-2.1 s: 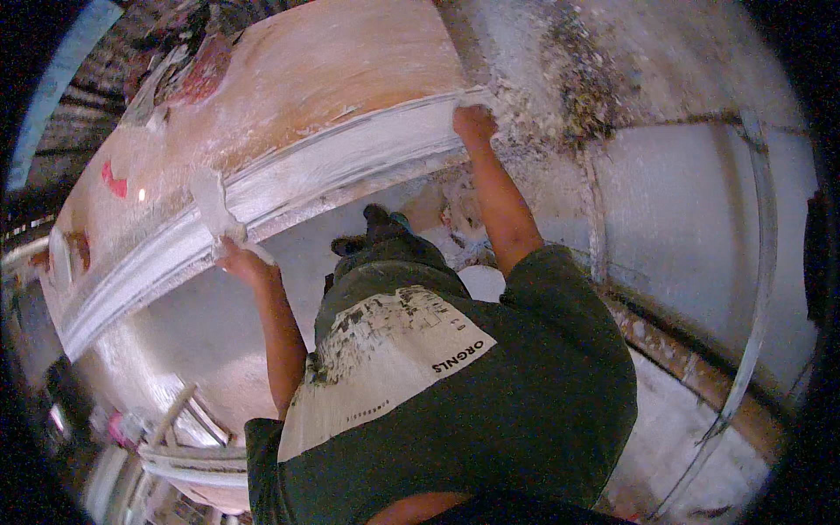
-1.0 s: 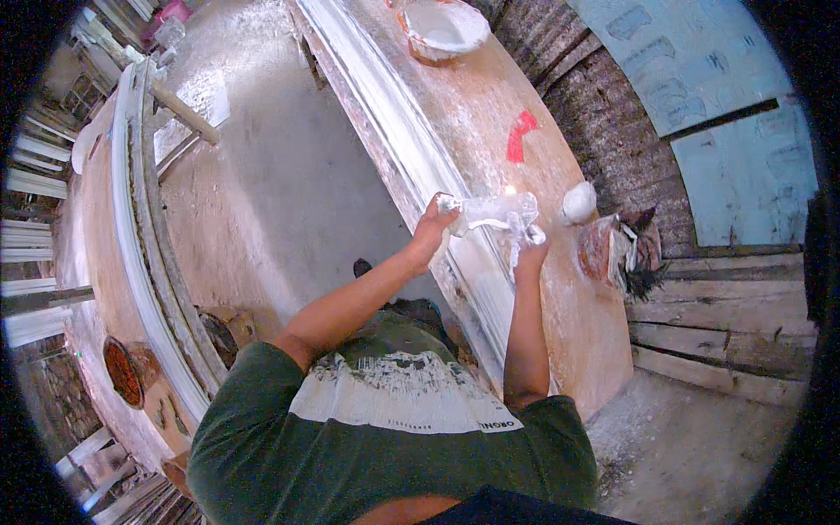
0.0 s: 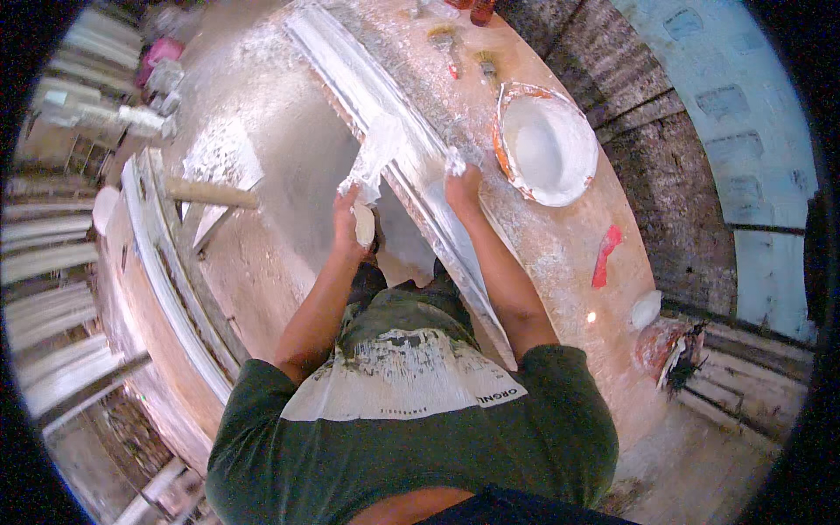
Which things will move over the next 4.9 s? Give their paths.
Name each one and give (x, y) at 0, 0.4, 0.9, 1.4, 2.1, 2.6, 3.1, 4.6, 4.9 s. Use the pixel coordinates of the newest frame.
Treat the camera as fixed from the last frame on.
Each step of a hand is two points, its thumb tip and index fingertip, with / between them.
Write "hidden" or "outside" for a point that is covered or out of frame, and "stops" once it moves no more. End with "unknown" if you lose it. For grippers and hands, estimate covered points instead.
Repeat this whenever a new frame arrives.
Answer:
orange plaster-coated bucket: (545, 144) (545, 144) (545, 144) (545, 144) (531, 143) (533, 144) (534, 147) (548, 194) (532, 181)
plaster-smeared clear plastic scraper: (375, 155) (351, 118) (434, 143) (531, 248) (579, 273) (581, 270) stops
left hand: (357, 186)/(361, 180) (325, 140)/(331, 138) (398, 136)/(404, 133) (474, 199)/(467, 180) (494, 92)/(488, 98) (495, 98)/(494, 97) (493, 101)/(491, 102) (542, 187)/(550, 159) (522, 174)/(527, 149)
right hand: (451, 167)/(457, 166) (431, 139)/(440, 135) (466, 182)/(479, 177) (556, 266)/(557, 264) (607, 262)/(606, 266) (553, 196)/(563, 185) (534, 161)/(542, 161) (522, 196)/(524, 191) (512, 182)/(517, 179)

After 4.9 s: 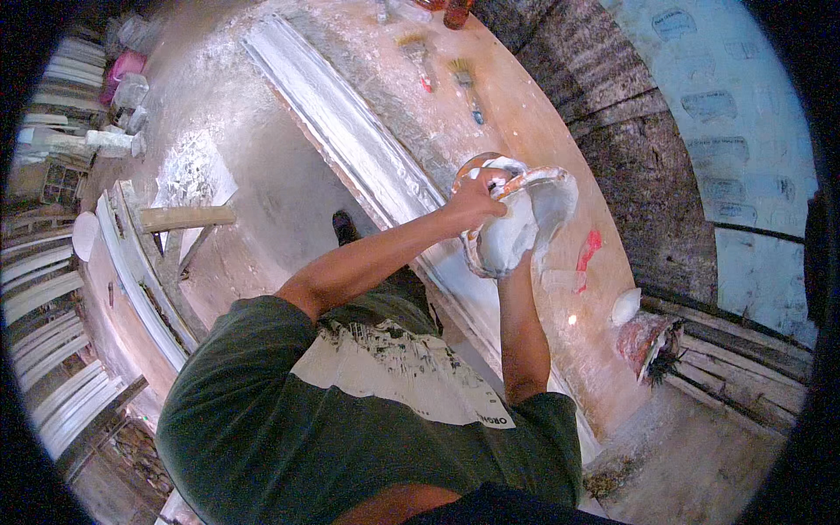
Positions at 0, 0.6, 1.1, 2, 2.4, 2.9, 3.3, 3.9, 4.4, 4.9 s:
orange plaster-coated bucket: (516, 214) (314, 144) (184, 128) (169, 69) (182, 52) (188, 38) (192, 38) (184, 44) (188, 45) (181, 32)
left hand: (506, 214)/(512, 185) (280, 158)/(272, 127) (161, 166)/(157, 152) (145, 100)/(146, 94) (160, 76)/(162, 69) (170, 57)/(172, 48) (171, 57)/(178, 48) (163, 64)/(171, 51) (162, 65)/(169, 54) (156, 60)/(163, 48)
right hand: (495, 211)/(500, 207) (435, 168)/(440, 170) (328, 76)/(334, 79) (283, 21)/(287, 22) (268, 29)/(277, 27) (215, 62)/(221, 56) (230, 74)/(217, 79) (300, 44)/(292, 42) (423, 173)/(424, 173) (326, 55)/(336, 59)

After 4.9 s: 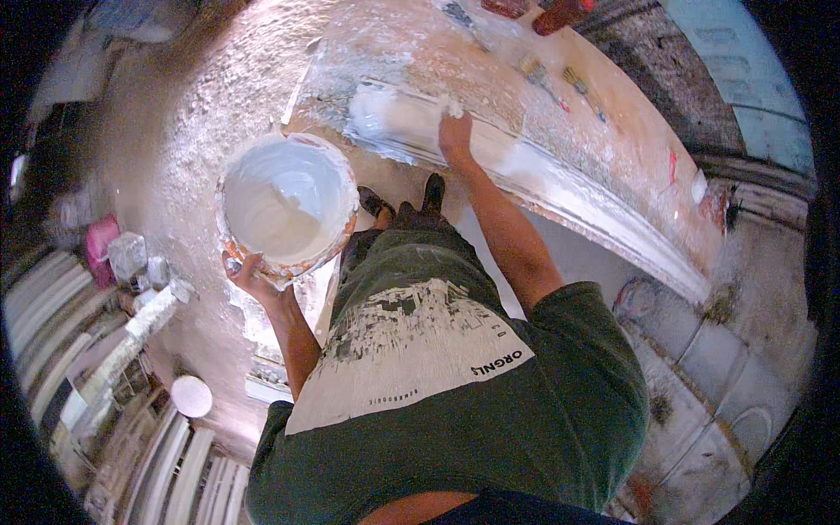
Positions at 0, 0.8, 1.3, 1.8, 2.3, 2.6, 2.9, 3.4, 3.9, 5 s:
orange plaster-coated bucket: (286, 203) (280, 213) (278, 209) (281, 210) (277, 214) (280, 209) (281, 214) (277, 217) (284, 219) (408, 274)
left hand: (258, 257)/(238, 232) (264, 256)/(248, 243) (263, 252)/(248, 238) (266, 253)/(252, 239) (265, 254)/(251, 242) (266, 252)/(251, 238) (265, 251)/(251, 233) (265, 247)/(250, 241) (267, 257)/(246, 241) (391, 324)/(362, 306)
right hand: (445, 109)/(452, 108) (402, 96)/(410, 86) (395, 91)/(396, 84) (367, 122)/(364, 113) (381, 84)/(388, 78) (369, 91)/(374, 86) (352, 103)/(353, 96) (311, 183)/(308, 174) (287, 204)/(271, 209) (616, 224)/(607, 216)

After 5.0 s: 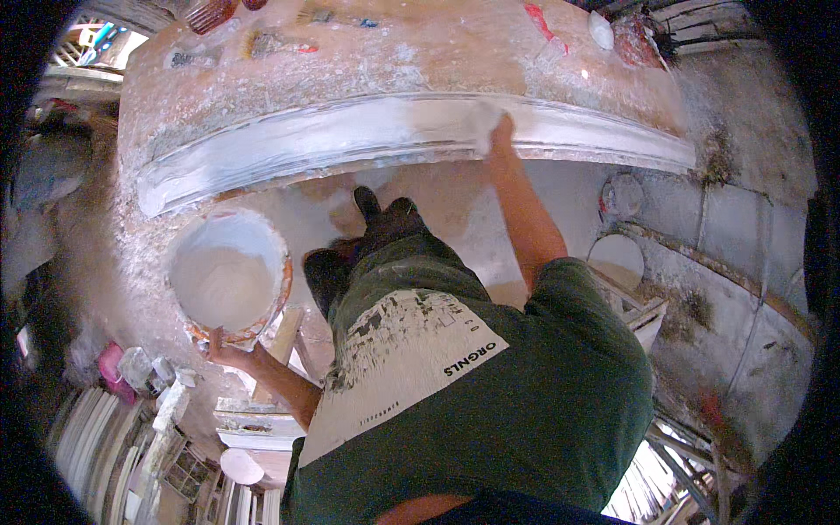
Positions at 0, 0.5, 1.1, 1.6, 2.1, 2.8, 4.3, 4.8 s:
orange plaster-coated bucket: (230, 277) (355, 273) (479, 265) (579, 198) (564, 214) (548, 221) (604, 163) (600, 163)
left hand: (221, 329)/(205, 321) (351, 332)/(315, 320) (483, 308)/(456, 303) (588, 254)/(562, 238) (567, 261)/(543, 250) (550, 269)/(529, 257) (598, 192)/(584, 175) (591, 189)/(580, 176)
right hand: (485, 104)/(469, 102) (426, 116)/(421, 116) (613, 109)/(611, 109) (595, 114)/(597, 110) (582, 109)/(581, 101) (556, 88)/(555, 84) (562, 108)/(551, 99) (563, 129)/(553, 120)

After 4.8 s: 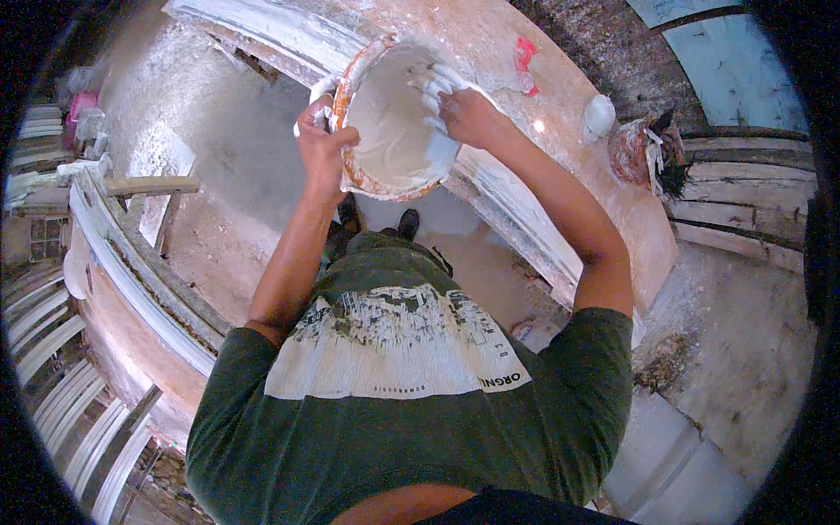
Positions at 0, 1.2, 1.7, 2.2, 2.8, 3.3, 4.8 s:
orange plaster-coated bucket: (398, 118) (352, 133) (375, 133) (420, 110) (352, 81) (205, 109) (423, 244)
left hand: (355, 133)/(346, 107) (297, 153)/(285, 133) (338, 148)/(322, 134) (416, 169)/(404, 131) (306, 109)/(289, 86) (171, 137)/(158, 126) (360, 294)/(332, 255)
right hand: (442, 125)/(440, 112) (348, 143)/(344, 127) (384, 120)/(380, 104) (394, 117)/(376, 106) (359, 59)/(356, 52) (339, 30)/(330, 30) (569, 212)/(573, 195)

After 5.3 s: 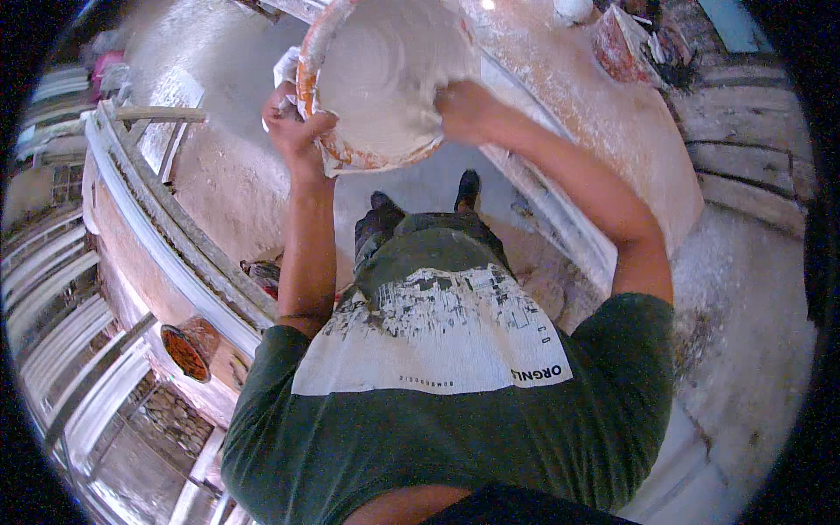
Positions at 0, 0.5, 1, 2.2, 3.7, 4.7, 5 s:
orange plaster-coated bucket: (383, 79) (481, 89) (452, 91) (462, 97) (341, 130) (368, 110) (354, 103)
left hand: (326, 117)/(309, 91) (404, 142)/(378, 126) (377, 151)/(352, 140) (403, 131)/(385, 94) (281, 197)/(264, 172) (303, 197)/(284, 181) (301, 188)/(270, 174)
right hand: (441, 124)/(445, 105) (393, 110)/(386, 99) (441, 103)/(443, 93) (531, 85)/(530, 88) (497, 65)/(496, 62) (309, 141)/(308, 133) (364, 92)/(362, 83)

